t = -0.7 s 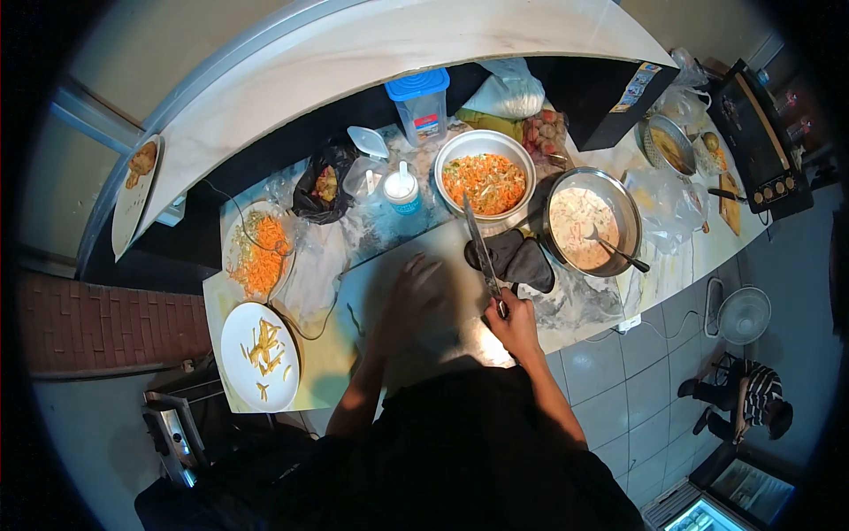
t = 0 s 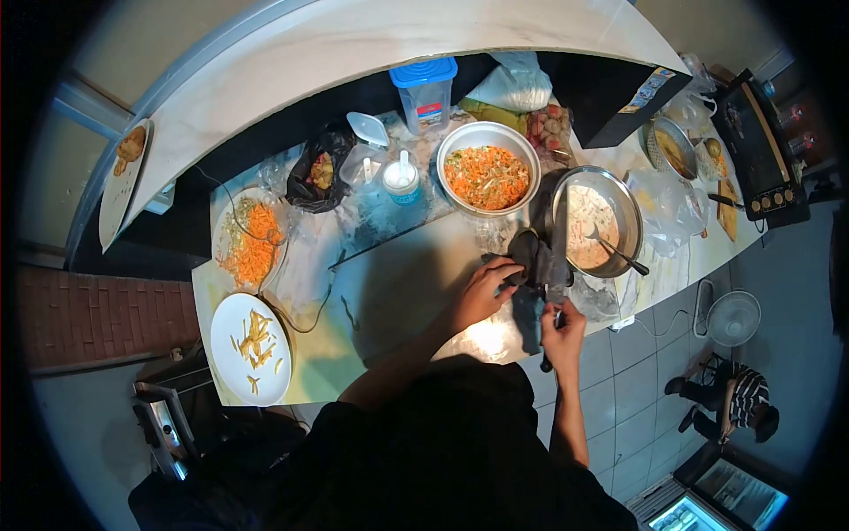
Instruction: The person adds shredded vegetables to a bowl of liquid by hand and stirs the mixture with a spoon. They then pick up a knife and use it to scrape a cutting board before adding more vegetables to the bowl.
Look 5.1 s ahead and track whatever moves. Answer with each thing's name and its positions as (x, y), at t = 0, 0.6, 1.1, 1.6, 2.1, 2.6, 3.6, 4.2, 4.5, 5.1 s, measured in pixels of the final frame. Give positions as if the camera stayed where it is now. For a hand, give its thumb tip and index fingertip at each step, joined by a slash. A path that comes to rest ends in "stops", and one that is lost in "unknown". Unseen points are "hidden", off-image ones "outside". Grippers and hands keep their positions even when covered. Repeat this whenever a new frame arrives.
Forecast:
large kitchen knife: (557, 272) (571, 268) (559, 270) (540, 264) (537, 266) (531, 253) (531, 251) (528, 259) stops
left hand: (511, 287)/(520, 264) (485, 266)/(484, 247) (515, 272)/(517, 250) (489, 212)/(491, 191) (497, 200)/(491, 187) (503, 189)/(502, 166) (491, 180)/(493, 175) (501, 144)/(501, 134) (500, 146)/(501, 127) (496, 148)/(500, 136)
right hand: (545, 305)/(545, 305) (557, 297)/(555, 300) (547, 297)/(546, 304) (531, 287)/(529, 289) (527, 298)/(532, 287) (523, 287)/(525, 280) (519, 284)/(526, 271) (521, 293)/(521, 281) stops

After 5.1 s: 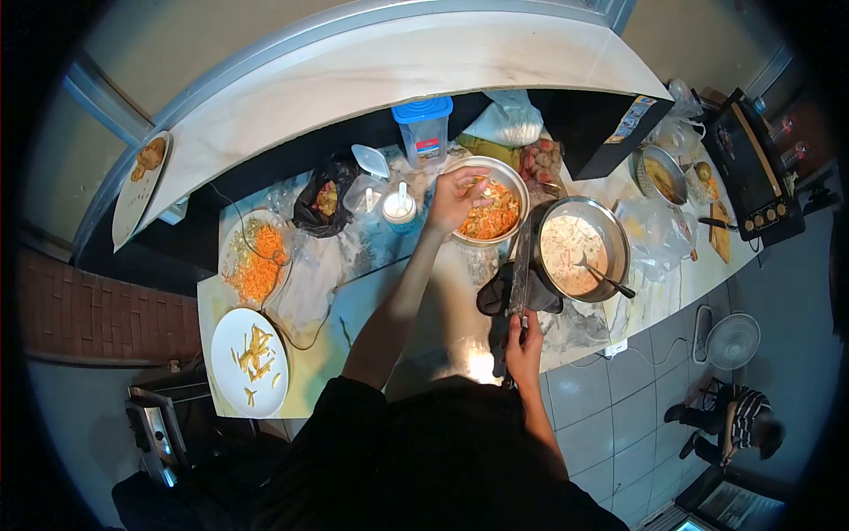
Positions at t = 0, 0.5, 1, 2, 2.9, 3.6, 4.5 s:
left hand: (486, 180)/(491, 169) (487, 189)/(488, 179) (488, 172)/(488, 167) (477, 207)/(485, 188) (494, 226)/(510, 195) (492, 223)/(509, 194) (500, 224)/(516, 196)

